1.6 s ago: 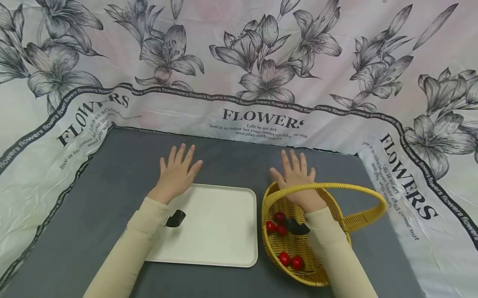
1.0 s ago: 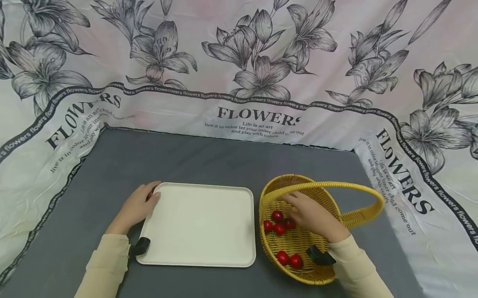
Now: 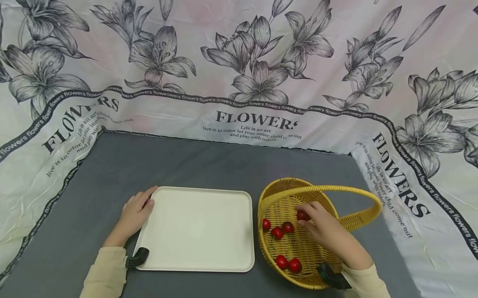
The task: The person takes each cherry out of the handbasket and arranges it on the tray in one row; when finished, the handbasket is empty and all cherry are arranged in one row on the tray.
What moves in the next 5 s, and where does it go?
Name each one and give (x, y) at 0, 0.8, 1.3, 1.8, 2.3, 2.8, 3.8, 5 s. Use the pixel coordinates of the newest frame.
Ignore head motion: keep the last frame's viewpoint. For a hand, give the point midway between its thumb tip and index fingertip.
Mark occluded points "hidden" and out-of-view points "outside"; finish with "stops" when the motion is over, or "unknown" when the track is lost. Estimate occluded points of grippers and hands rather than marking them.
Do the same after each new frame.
red cherry: (303, 215) (229, 241) (180, 208) (162, 202) stops
red cherry: (288, 228) (288, 228) (288, 228) (288, 228) (288, 228) (288, 229) (289, 233) (211, 247)
right hand: (298, 216) (229, 241) (182, 209) (167, 201) (168, 200) (249, 227) (285, 233) (209, 250)

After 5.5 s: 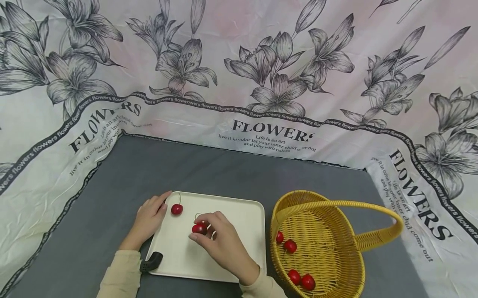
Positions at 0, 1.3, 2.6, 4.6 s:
red cherry: (200, 228) (189, 209) stops
red cherry: (308, 282) (308, 282) (308, 282) (320, 265)
right hand: (197, 229) (191, 208) (310, 262) (312, 260)

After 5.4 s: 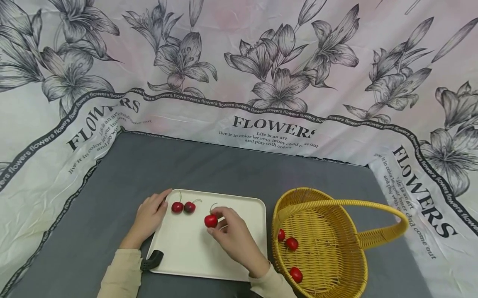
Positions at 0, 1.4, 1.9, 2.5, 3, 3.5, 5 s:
red cherry: (211, 221) (204, 210) stops
red cherry: (296, 275) (296, 275) (296, 275) (295, 265) (303, 265) (285, 262) (218, 212)
right hand: (212, 221) (227, 224) (301, 255) (295, 268) (301, 265) (278, 257) (220, 211)

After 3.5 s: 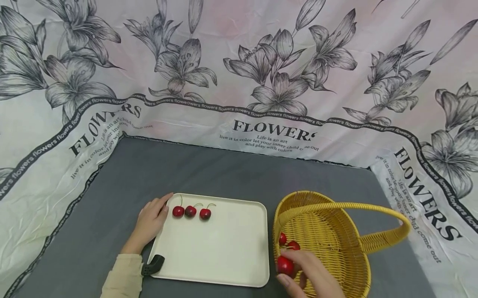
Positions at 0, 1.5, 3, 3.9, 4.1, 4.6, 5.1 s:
red cherry: (285, 266) (218, 216) stops
red cherry: (294, 246) (294, 246) (293, 247) (306, 250) (313, 252) (266, 251) (238, 222)
right hand: (278, 260) (221, 214) (295, 247) (304, 253) (305, 249) (262, 252) (239, 223)

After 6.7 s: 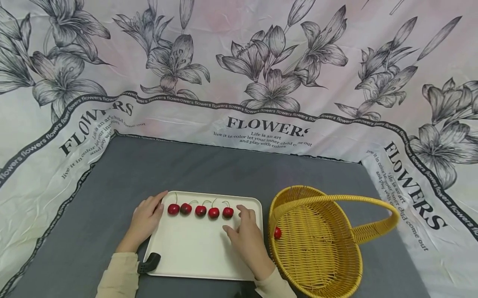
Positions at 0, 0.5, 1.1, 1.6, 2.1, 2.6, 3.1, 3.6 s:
red cherry: (277, 233) (277, 233) (278, 234) (288, 236) (299, 238) (242, 260) (240, 215) hidden
right hand: (234, 216) (278, 242) (279, 233) (279, 237) (294, 236) (242, 256) (242, 214) unknown

